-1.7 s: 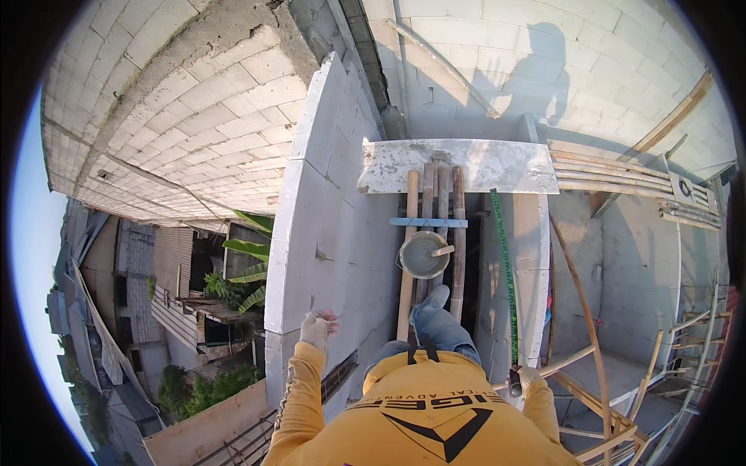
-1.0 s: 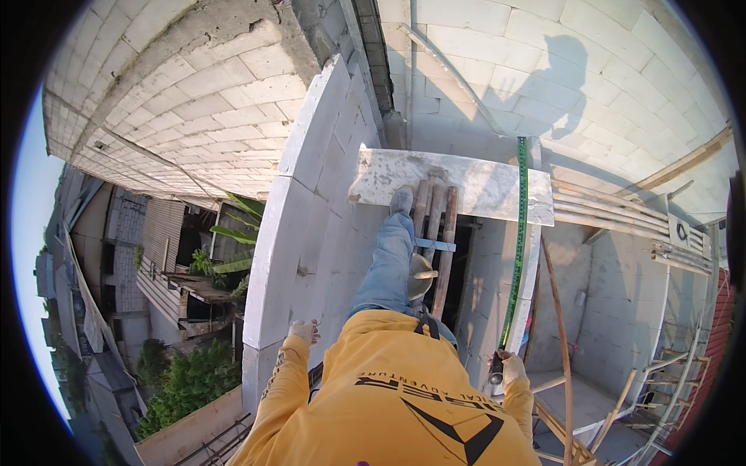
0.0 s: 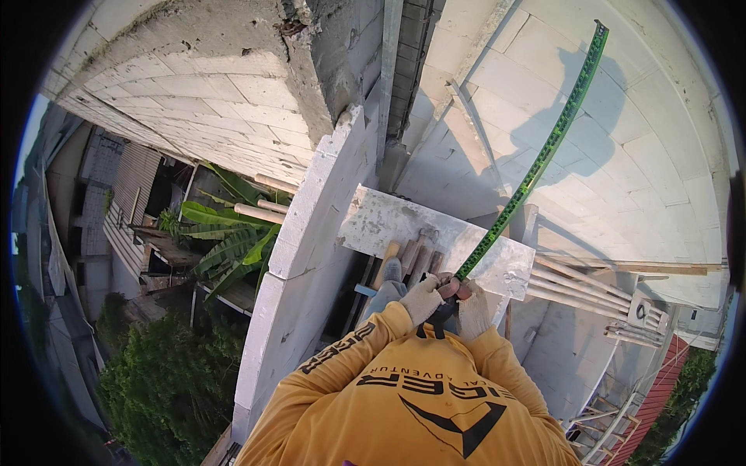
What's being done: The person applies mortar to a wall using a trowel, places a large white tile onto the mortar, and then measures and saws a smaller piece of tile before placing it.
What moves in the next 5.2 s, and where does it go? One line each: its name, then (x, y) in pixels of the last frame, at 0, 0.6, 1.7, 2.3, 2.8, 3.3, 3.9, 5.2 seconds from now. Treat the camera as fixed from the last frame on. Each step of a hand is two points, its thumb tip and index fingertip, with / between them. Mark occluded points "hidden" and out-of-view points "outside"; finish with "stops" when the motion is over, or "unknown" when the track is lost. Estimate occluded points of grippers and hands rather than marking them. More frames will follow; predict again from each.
black tape measure with green blade: (449, 297) (346, 272) (285, 239) (293, 218) (297, 220) (305, 224) (317, 217) (325, 210)
left hand: (455, 287)/(458, 281) (353, 269)/(356, 274) (284, 234)/(284, 238) (292, 211)/(289, 218) (295, 212)/(294, 218) (307, 206)/(305, 212) (319, 200)/(317, 207) (321, 207)/(320, 215)
right hand: (453, 284)/(445, 286) (367, 216)/(373, 227) (333, 139)/(332, 147) (350, 133)/(349, 136) (345, 136)/(346, 139) (344, 139)/(344, 142) (358, 131)/(359, 135) (365, 111)/(365, 114)

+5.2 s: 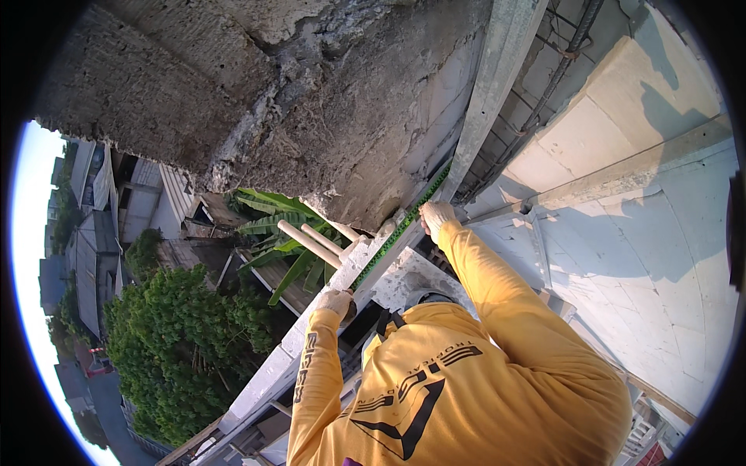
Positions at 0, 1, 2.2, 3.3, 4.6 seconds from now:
black tape measure with green blade: (347, 308) (342, 309) (377, 379) (463, 423) outside
left hand: (346, 297)/(344, 300) (343, 294)/(342, 297) (365, 372)/(367, 372) (446, 430)/(452, 422) outside
right hand: (421, 203)/(420, 208) (420, 203)/(419, 208) (362, 330)/(370, 323) (291, 384)/(294, 378) (271, 402)/(275, 401)

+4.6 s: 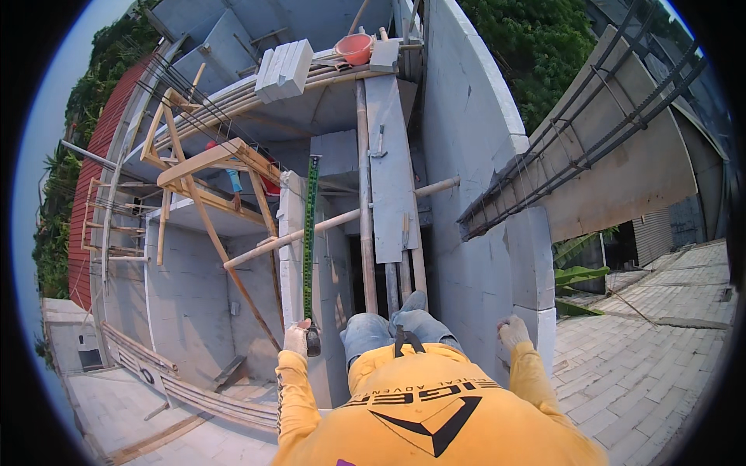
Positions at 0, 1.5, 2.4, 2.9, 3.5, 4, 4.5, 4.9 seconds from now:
black tape measure with green blade: (311, 340) (318, 137) (321, 91) (353, 60) (361, 57) (354, 64) (362, 64) (364, 53)
white block with a chipped corner: (385, 55) (385, 55) (385, 55) (385, 55) (381, 55) (389, 45) (407, 76) (409, 115)
left hand: (306, 321)/(309, 325) (314, 124)/(319, 131) (317, 84)/(322, 89) (347, 58)/(355, 60) (355, 58)/(365, 61) (356, 63)/(363, 71) (367, 61)/(370, 66) (376, 52)/(371, 57)
right hand: (505, 326)/(500, 325) (464, 190)/(466, 195) (436, 63)/(437, 68) (391, 70)/(391, 78) (381, 71)/(384, 78) (386, 53)/(390, 64) (395, 88)/(397, 101) (392, 122)/(388, 137)

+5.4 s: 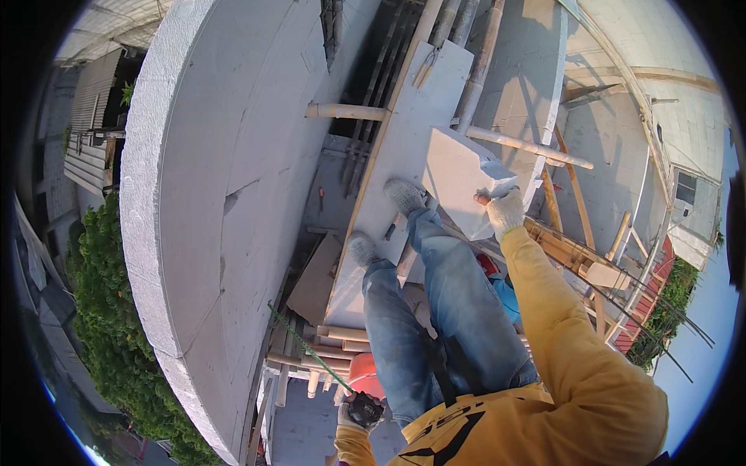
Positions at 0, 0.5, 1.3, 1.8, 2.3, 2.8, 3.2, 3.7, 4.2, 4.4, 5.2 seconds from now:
black tape measure with green blade: (364, 409) (301, 374) (322, 224) (349, 148) (390, 120) (382, 115) (381, 116) (381, 117) (387, 121) stops
white block with a chipped corner: (464, 181) (483, 206) (453, 123) (445, 125) stops
claw hammer: (393, 226) (393, 226) (393, 226) (393, 226) (393, 226) (393, 226) (403, 197) (441, 158) (437, 115) (433, 114) (434, 94)
left hand: (349, 395)/(364, 395) (295, 352)/(307, 359) (331, 197)/(328, 208) (363, 139)/(355, 141) (400, 114)/(394, 115) (393, 111)/(383, 110) (393, 111)/(381, 109) (392, 110)/(381, 112) (393, 111)/(384, 118) (395, 112)/(388, 118) (400, 110)/(387, 117)
right hand: (477, 197)/(499, 188) (491, 221)/(513, 216) (470, 141)/(479, 134) (478, 127)/(473, 130) (505, 140)/(497, 138) (411, 192)/(413, 195) (396, 201)/(396, 205) (438, 166)/(440, 171) (437, 125)/(440, 124) (436, 125)/(439, 124) (436, 105)/(438, 105)

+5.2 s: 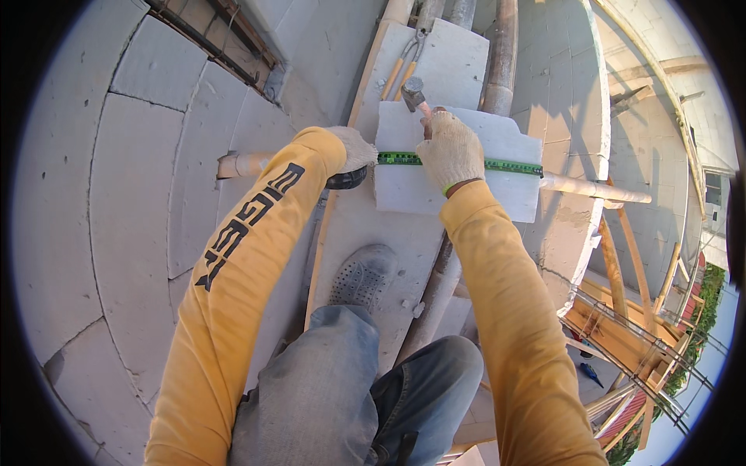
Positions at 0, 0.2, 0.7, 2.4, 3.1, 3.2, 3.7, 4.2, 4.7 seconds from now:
black tape measure with green blade: (347, 176) (344, 178) (326, 231) (337, 422) (333, 429) (333, 429) (333, 429) (333, 429) hidden
white block with a chipped corner: (459, 162) (459, 162) (459, 162) (477, 283) (434, 140) (427, 136) (429, 136) (440, 137) (360, 129)
claw hammer: (421, 107) (413, 135) (448, 290) (433, 286) stops
hand saw with orange handle: hidden hidden hidden outside outside outside outside (391, 465) (477, 418)
left hand: (364, 149)/(344, 166) (355, 155)/(345, 166) (353, 208)/(344, 211) (545, 343)/(542, 329) (362, 144)/(345, 123) (363, 135)/(350, 109) (494, 154)/(522, 142) (507, 196)/(507, 166) (475, 93)/(433, 55)
right hand: (429, 131)/(434, 130) (422, 158)/(428, 157) (449, 292)/(454, 283) (337, 422)/(345, 418) (393, 462)/(400, 463) (397, 465)/(403, 465) (383, 462)/outside (372, 464)/outside (432, 446)/(434, 448)

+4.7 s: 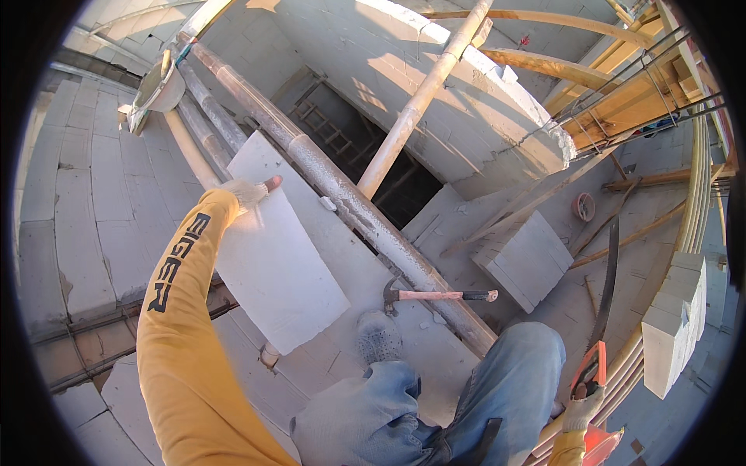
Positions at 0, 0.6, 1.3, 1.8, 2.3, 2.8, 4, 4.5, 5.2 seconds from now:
white block with a chipped corner: (280, 270) (284, 323) (265, 214) (303, 203) stops
hand saw with orange handle: (603, 320) (589, 270) (562, 200) (368, 203) (348, 206) (349, 202) (336, 192) (339, 194) (354, 195)
left hand: (277, 181)/(246, 192) (257, 324)/(223, 284) (198, 227)/(199, 226) (258, 234)/(246, 246) (295, 165)/(268, 169) stops
right hand: (582, 383)/(589, 380) (579, 348)/(582, 342) (597, 322)/(597, 286) (444, 272)/(448, 238) (409, 254)/(405, 225) (408, 250)/(401, 223) (393, 232)/(391, 211) (398, 233)/(392, 209) (417, 241)/(417, 221)

